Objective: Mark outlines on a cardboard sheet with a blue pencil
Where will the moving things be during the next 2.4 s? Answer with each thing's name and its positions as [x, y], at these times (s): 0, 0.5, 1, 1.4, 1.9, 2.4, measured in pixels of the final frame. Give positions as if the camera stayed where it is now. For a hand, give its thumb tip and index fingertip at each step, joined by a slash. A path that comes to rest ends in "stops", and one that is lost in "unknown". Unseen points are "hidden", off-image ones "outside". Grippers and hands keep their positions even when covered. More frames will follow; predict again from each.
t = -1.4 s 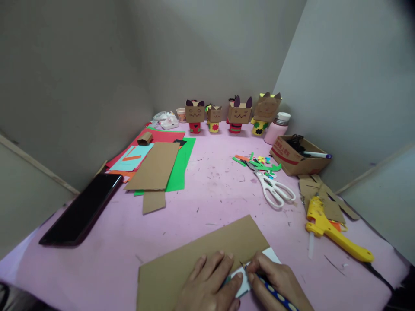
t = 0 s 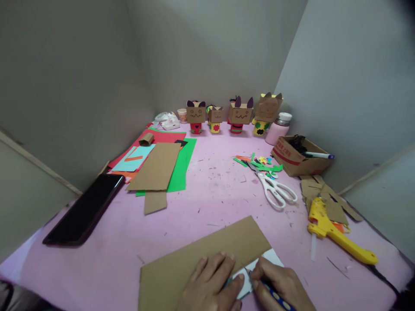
blue patterned pencil: [273, 293] [275, 296] [275, 295] [277, 296] [282, 293] [274, 287]
right hand: [256, 279]/[255, 293] [260, 282]/[259, 296] [258, 281]/[258, 295] [260, 283]/[261, 297] [262, 277]/[262, 289] [259, 268]/[252, 269]

